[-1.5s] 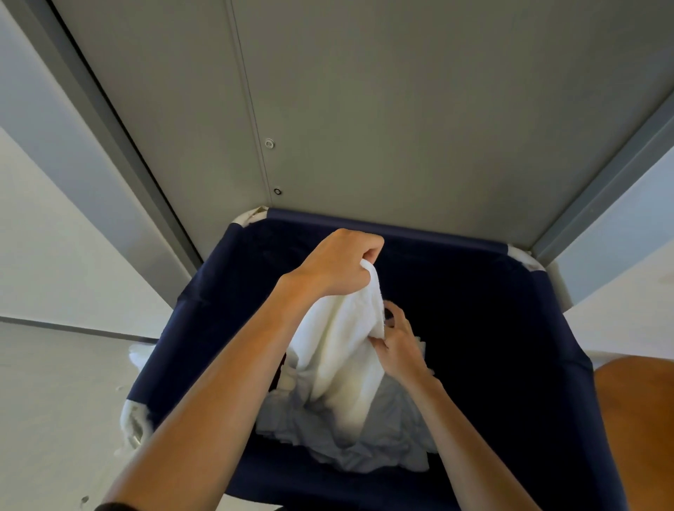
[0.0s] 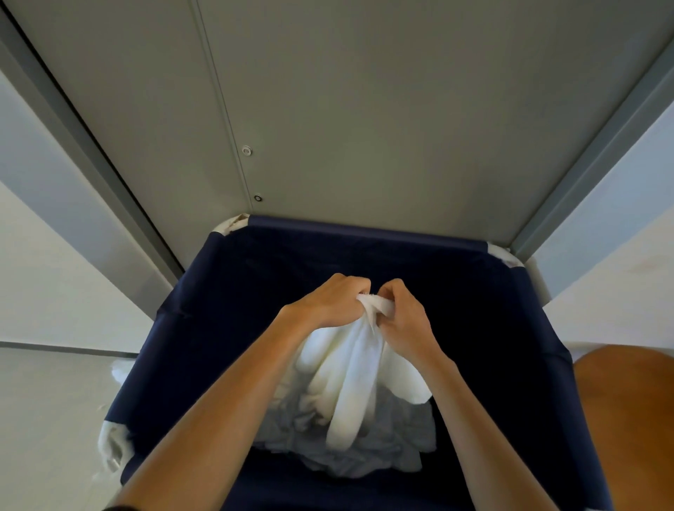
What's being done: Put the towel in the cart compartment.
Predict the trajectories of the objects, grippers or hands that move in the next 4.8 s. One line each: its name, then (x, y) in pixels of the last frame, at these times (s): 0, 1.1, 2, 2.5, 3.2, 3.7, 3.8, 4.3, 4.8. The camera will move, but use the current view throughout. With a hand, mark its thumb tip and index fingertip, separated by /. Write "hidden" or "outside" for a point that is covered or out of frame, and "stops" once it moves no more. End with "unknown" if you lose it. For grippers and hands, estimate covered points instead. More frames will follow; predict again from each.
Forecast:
white towel: (353, 363) (335, 359) (359, 375) (354, 366) (354, 364) (358, 378) (363, 378) (368, 389) (364, 381)
left hand: (346, 305)/(352, 306) (327, 295)/(319, 291) (356, 319)/(361, 311) (334, 323)/(341, 318) (327, 311)/(332, 306) (377, 331)/(379, 324) (371, 324)/(375, 325) (361, 320)/(372, 321) (339, 310)/(347, 308)
right hand: (378, 314)/(378, 302) (376, 340)/(383, 341) (375, 345)/(375, 334) (391, 345)/(395, 337) (395, 339)/(407, 346) (372, 323)/(398, 331) (378, 325)/(404, 337) (387, 345)/(401, 349) (390, 358)/(406, 358)

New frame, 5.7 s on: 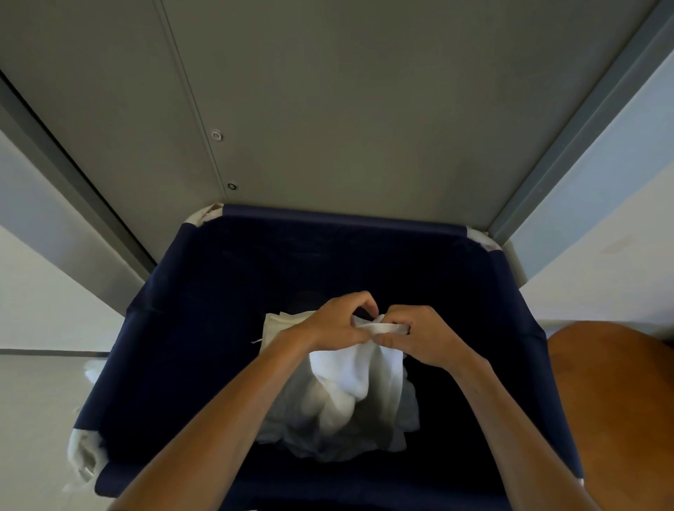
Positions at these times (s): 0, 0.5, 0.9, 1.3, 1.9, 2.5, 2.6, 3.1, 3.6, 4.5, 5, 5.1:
white towel: (356, 374) (353, 362) (353, 360) (365, 354) (386, 344) (364, 350) (366, 350) (371, 352) (374, 360) (382, 345) (378, 341) (373, 340)
left hand: (372, 333)/(377, 320) (370, 316)/(358, 322) (374, 308)/(366, 320) (380, 326)/(371, 316) (330, 348)/(319, 333) (290, 344)/(290, 347) (328, 314)/(331, 316) (379, 294)/(370, 294) (391, 300)/(378, 303) (348, 315)/(346, 319) (300, 329)/(305, 329) (297, 322)/(302, 324)
right hand: (372, 336)/(376, 335) (388, 327)/(387, 328) (390, 316)/(381, 303) (405, 285)/(405, 288) (447, 255)/(436, 252) (425, 269)/(414, 266) (416, 273)/(406, 272) (423, 275)/(415, 274) (408, 272)/(406, 273) (432, 269)/(430, 271) (480, 253)/(479, 252) (474, 259)/(470, 257)

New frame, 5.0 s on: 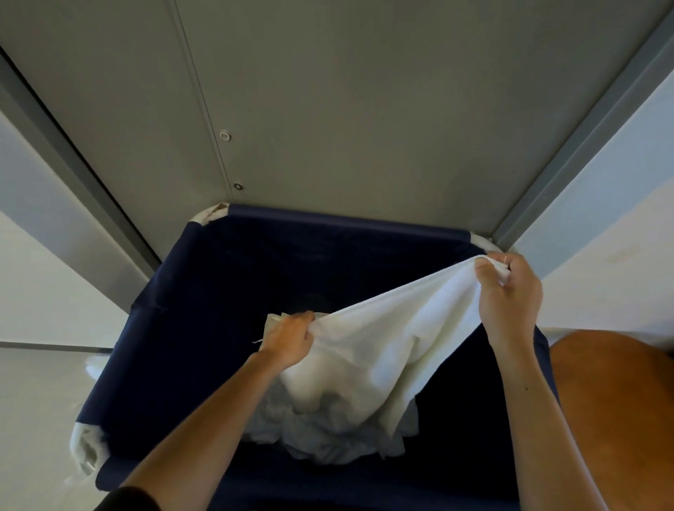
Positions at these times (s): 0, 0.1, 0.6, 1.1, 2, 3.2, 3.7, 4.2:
white towel: (381, 342) (377, 341) (344, 363) (349, 346) (346, 354) (347, 362) (349, 364) (326, 316)
left hand: (303, 329)/(309, 329) (301, 322)/(306, 324) (347, 311)/(346, 309) (280, 341)/(278, 343) (319, 315)/(320, 334) (327, 329)/(329, 335) (260, 346)/(263, 349) (232, 248)/(255, 241)
right hand: (485, 258)/(484, 257) (478, 264)/(475, 262) (359, 316)/(357, 315) (410, 289)/(410, 291) (390, 311)/(391, 321) (369, 323)/(363, 314) (406, 297)/(400, 289) (449, 287)/(439, 275)

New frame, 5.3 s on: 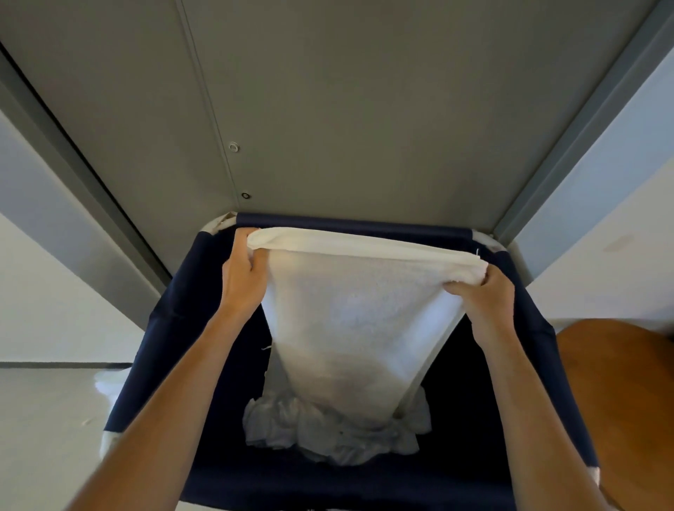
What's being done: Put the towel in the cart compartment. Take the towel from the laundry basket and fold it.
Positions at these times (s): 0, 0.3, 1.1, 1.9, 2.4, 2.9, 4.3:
white towel: (353, 316) (363, 315) (547, 327) outside outside outside outside
left hand: (258, 244)/(262, 229) (288, 258)/(288, 247) (527, 186)/(522, 189) outside outside outside outside
right hand: (443, 283)/(458, 263) (466, 292)/(476, 273) outside outside outside outside outside

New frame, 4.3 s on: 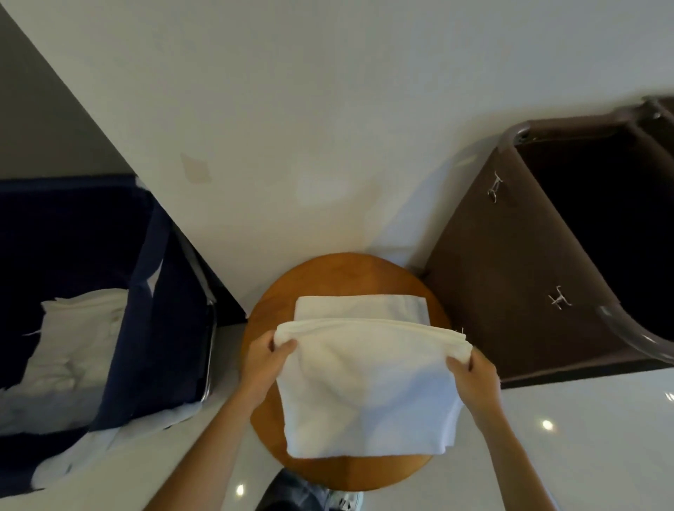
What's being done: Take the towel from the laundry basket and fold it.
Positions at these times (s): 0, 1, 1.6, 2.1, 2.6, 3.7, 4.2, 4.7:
white towel: (369, 381) (278, 346) stops
white towel: (74, 374) (74, 374) (74, 374) (74, 374) (74, 374) (74, 374) (74, 374) (49, 351)
left hand: (295, 341)/(293, 340) (298, 353)/(303, 354) outside outside outside outside outside outside
right hand: (449, 352)/(449, 351) (385, 334)/(385, 332) (251, 470)/(260, 457) outside outside outside (41, 387)/(48, 384) outside

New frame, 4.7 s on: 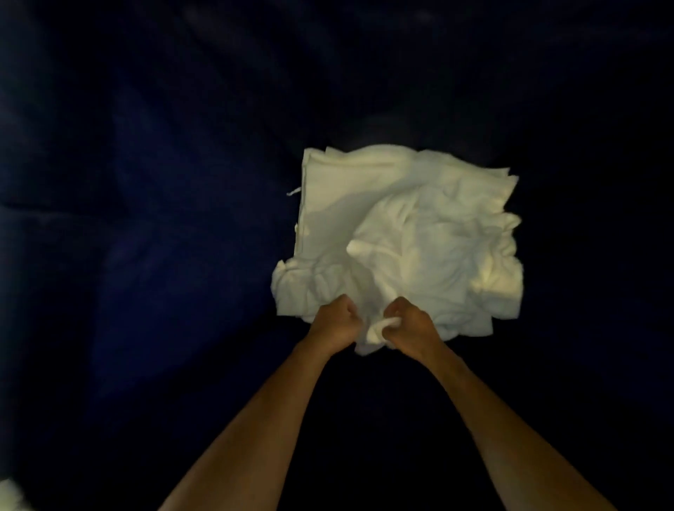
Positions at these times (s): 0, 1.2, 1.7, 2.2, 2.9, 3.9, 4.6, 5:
white towel: (416, 263) outside outside outside outside outside outside outside
right hand: (389, 328)/(385, 317) outside unknown

